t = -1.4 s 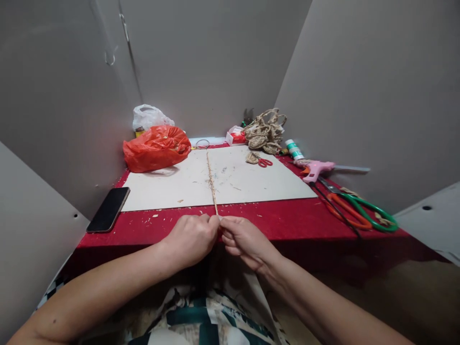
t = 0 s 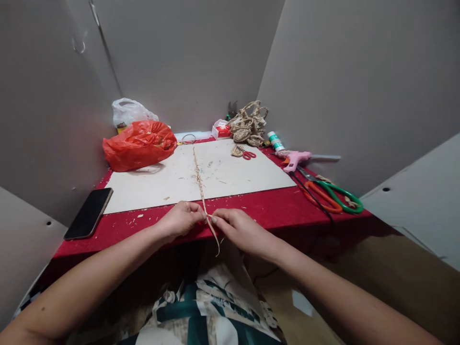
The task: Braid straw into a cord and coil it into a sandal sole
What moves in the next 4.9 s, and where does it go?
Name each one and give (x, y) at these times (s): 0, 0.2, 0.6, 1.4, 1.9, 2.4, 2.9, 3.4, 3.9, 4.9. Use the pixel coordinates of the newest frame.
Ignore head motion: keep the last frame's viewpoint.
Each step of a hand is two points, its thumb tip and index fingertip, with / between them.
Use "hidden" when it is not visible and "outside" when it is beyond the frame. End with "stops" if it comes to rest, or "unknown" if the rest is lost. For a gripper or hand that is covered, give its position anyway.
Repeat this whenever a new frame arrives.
left hand: (210, 214)/(202, 221) (210, 215)/(205, 223) (214, 213)/(208, 224) (206, 218)/(205, 228) (198, 229)/(198, 232) (209, 218)/(206, 229) (214, 215)/(207, 226) (214, 217)/(208, 224) (208, 221)/(203, 230) (211, 217)/(204, 229)
right hand: (212, 219)/(218, 231) (211, 219)/(217, 232) (208, 227)/(210, 240) (203, 211)/(213, 228) (204, 218)/(204, 228) (208, 222)/(211, 234) (216, 222)/(218, 231) (215, 219)/(215, 227) (204, 216)/(214, 229) (204, 223)/(208, 233)

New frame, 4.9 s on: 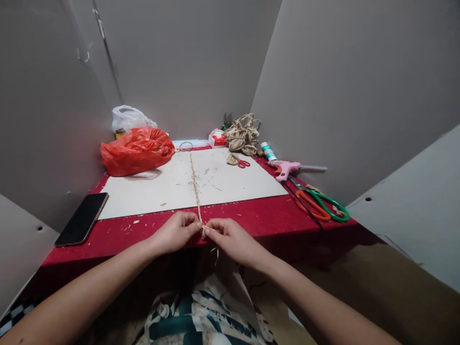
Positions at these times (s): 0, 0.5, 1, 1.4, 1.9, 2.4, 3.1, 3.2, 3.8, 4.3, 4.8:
left hand: (208, 225)/(201, 237) (210, 225)/(201, 236) (209, 223)/(203, 234) (200, 230)/(198, 240) (198, 253)/(201, 250) (202, 227)/(201, 239) (207, 225)/(197, 236) (207, 225)/(197, 235) (206, 227)/(201, 236) (202, 229)/(201, 242) (199, 218)/(197, 235)
right hand: (201, 230)/(205, 241) (206, 241)/(207, 250) (211, 221)/(209, 225) (197, 224)/(208, 238) (195, 228)/(205, 241) (199, 227)/(209, 238) (208, 233)/(209, 238) (209, 234)/(210, 240) (200, 248)/(204, 259) (194, 225)/(199, 234) (193, 221)/(204, 234)

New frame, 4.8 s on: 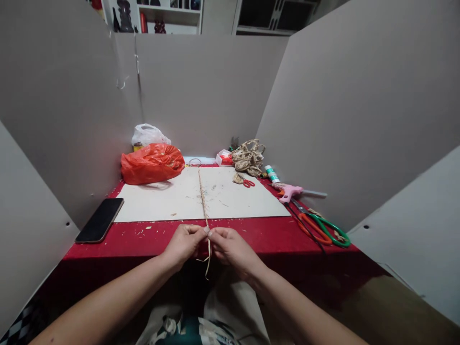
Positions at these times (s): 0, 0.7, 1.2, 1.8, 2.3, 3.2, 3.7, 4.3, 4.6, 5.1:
braided straw cord: (203, 201) (201, 198) (192, 195) (194, 185) (195, 180) (198, 179) (197, 179) stops
left hand: (211, 225)/(207, 242) (206, 222)/(202, 231) (196, 220)/(194, 227) (185, 216)/(191, 210) (179, 210)/(185, 205) (183, 210)/(190, 205) (181, 210)/(188, 203) (181, 209)/(186, 203) (186, 204)/(184, 205) (184, 202)/(184, 202)
right hand: (206, 227)/(214, 241) (201, 231)/(205, 244) (197, 222)/(201, 240) (197, 206)/(195, 212) (186, 198)/(185, 202) (189, 200)/(189, 205) (192, 200)/(187, 204) (191, 202)/(186, 201) (193, 200)/(189, 202) (193, 204)/(186, 201)

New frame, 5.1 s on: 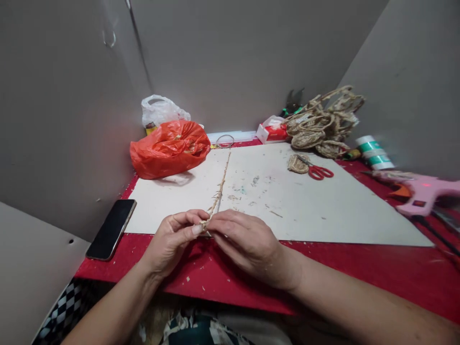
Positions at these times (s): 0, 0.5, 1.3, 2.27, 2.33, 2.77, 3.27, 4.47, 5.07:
braided straw cord: (219, 192) (212, 199) (232, 216) (235, 211) (231, 209) (226, 212) (227, 187) (247, 185) (243, 191)
left hand: (202, 230)/(202, 229) (209, 244)/(217, 246) (228, 267)/(233, 264) (259, 261)/(238, 238) (253, 243)/(239, 232) (237, 175)/(240, 178) (227, 130)/(229, 133) (271, 167)/(271, 178) (273, 159)/(274, 172)
right hand: (217, 235)/(203, 233) (220, 246)/(215, 247) (236, 281)/(241, 284) (239, 297)/(244, 304) (236, 297)/(242, 302) (230, 301)/(230, 299) (242, 167)/(242, 174) (303, 130)/(294, 139) (286, 139)/(278, 150)

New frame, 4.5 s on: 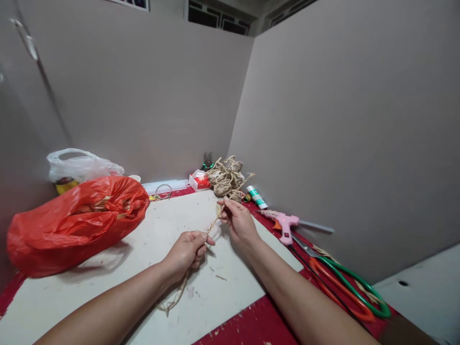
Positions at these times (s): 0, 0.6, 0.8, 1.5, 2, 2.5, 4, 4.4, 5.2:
braided straw cord: (193, 259) (190, 268) (191, 269) (180, 271) (180, 274) (176, 279) (173, 268) (172, 269) (172, 274)
small red-handled scissors: (234, 217) (234, 217) (234, 217) (234, 216) (231, 208) hidden (200, 197) (198, 221) (197, 221)
left hand: (209, 235)/(211, 244) (209, 226)/(212, 236) (200, 216)/(202, 224) (195, 219)/(197, 221) (193, 224)/(195, 222) (186, 223)/(193, 224) (189, 215)/(187, 218) stops
right hand: (223, 199)/(218, 203) (213, 205)/(210, 213) (193, 225)/(197, 242) (237, 222)/(240, 222) (228, 214)/(236, 220) unknown

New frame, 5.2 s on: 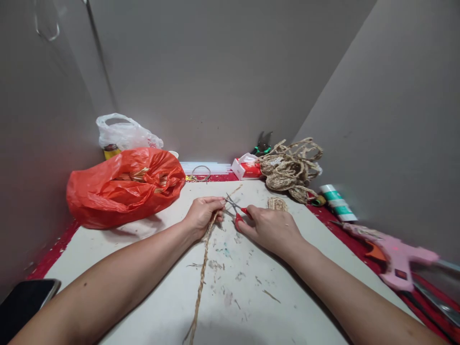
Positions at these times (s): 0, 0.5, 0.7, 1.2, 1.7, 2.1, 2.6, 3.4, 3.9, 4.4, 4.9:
braided straw cord: (204, 264) (209, 258) (202, 266) (205, 264) (210, 260) (202, 257) (206, 255) (204, 256) (196, 253) (194, 257) (192, 260)
small red-handled scissors: (238, 212) (242, 215) (237, 213) (239, 213) (248, 208) (247, 207) (263, 195) (274, 194) (244, 210) (240, 212) (241, 213)
left hand: (229, 204)/(227, 203) (226, 206)/(224, 205) (226, 208)/(225, 203) (227, 206)/(224, 201) (223, 204)/(226, 200) (223, 205)/(228, 198) (246, 215)/(245, 214) (250, 218)/(247, 222) (228, 204)/(231, 199) (233, 203)/(229, 201) (230, 203)/(228, 201)
right hand: (242, 220)/(251, 220) (239, 223)/(252, 226) (239, 223)/(250, 225) (241, 220)/(250, 224) (245, 213)/(258, 223) (243, 214)/(255, 223) (252, 198)/(255, 210) (263, 190)/(268, 201) (246, 218)/(255, 224) (244, 220)/(253, 223) (246, 218)/(253, 227)

